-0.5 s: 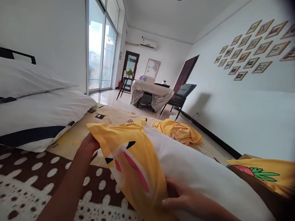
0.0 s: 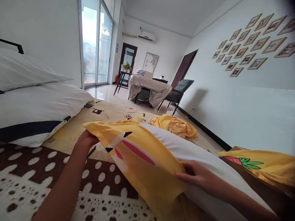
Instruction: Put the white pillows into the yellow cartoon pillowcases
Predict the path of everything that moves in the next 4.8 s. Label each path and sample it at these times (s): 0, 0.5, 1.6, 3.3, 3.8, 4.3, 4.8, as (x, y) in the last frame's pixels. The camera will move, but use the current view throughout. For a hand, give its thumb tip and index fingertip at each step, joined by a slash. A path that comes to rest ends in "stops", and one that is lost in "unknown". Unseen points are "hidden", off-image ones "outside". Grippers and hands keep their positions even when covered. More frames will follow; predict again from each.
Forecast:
yellow rabbit pillowcase: (141, 163) (137, 158) (146, 155) (129, 153) (136, 155) (134, 165) (141, 138)
white pillow: (205, 166) (205, 166) (205, 166) (205, 166) (190, 173) (197, 172) (208, 169)
left hand: (102, 125)/(104, 122) (101, 124)/(95, 125) (128, 130)/(124, 139) (105, 119)/(101, 119) (105, 119)/(102, 115) (102, 135)/(102, 128) (102, 118)/(95, 114)
right hand: (176, 176)/(170, 175) (146, 139)/(143, 138) (150, 137)/(151, 138) (130, 122)/(134, 124) (143, 124)/(148, 123) unknown

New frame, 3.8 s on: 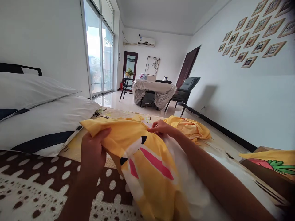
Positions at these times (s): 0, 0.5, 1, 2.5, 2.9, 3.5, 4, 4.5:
yellow rabbit pillowcase: (143, 163) (141, 173) (147, 145) (149, 128) (139, 133) (142, 134) (146, 150) (155, 129)
white pillow: (203, 181) (211, 182) (226, 184) (255, 162) (244, 163) (238, 178) stops
left hand: (110, 129)/(108, 125) (108, 144)/(108, 138) (108, 128)/(101, 125) (135, 135)/(133, 132) (153, 152)/(159, 148) (153, 155)/(158, 154) (178, 190)/(182, 182) (154, 153)/(157, 151)

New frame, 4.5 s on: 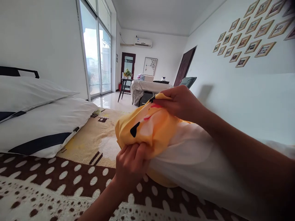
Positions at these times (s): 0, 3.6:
yellow rabbit pillowcase: (147, 127) (142, 140)
left hand: (146, 150)/(148, 148) (129, 144)/(130, 126)
right hand: (153, 103)/(159, 111) (149, 158)/(149, 156)

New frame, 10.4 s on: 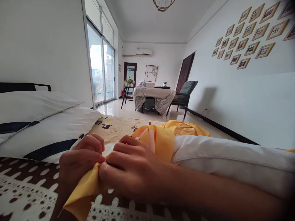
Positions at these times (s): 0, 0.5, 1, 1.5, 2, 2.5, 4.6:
yellow rabbit pillowcase: (152, 141) (150, 142) (134, 164) (132, 165) (133, 155) (142, 151) (136, 119)
white pillow: (221, 160) (221, 160) (221, 160) (221, 160) (221, 160) (221, 160) (261, 183)
left hand: (99, 160)/(102, 158) (103, 161)/(105, 158) (102, 153)/(98, 159) (114, 155)/(107, 150) (104, 142)/(105, 144) (110, 140)/(110, 144) (96, 1)/(92, 10)
right hand: (105, 167)/(115, 176) (113, 149)/(117, 157) (115, 148)/(118, 154) (123, 145)/(126, 152) (155, 140)/(160, 141) (166, 113)/(184, 118) (207, 111)/(202, 114)

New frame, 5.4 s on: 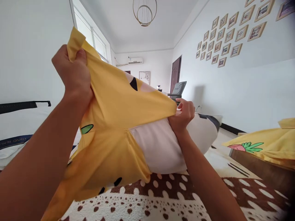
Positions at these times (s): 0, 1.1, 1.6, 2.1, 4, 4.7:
yellow rabbit pillowcase: (115, 120) (97, 142) (94, 147) (92, 149) (96, 195) (99, 192)
white pillow: (168, 141) (152, 142) (153, 140) (149, 137) (160, 169) (160, 173)
right hand: (174, 106)/(174, 101) (142, 113)/(140, 113) (130, 122)/(128, 121) (112, 141)/(113, 143) (137, 197)/(135, 203) (138, 211)/(130, 211)

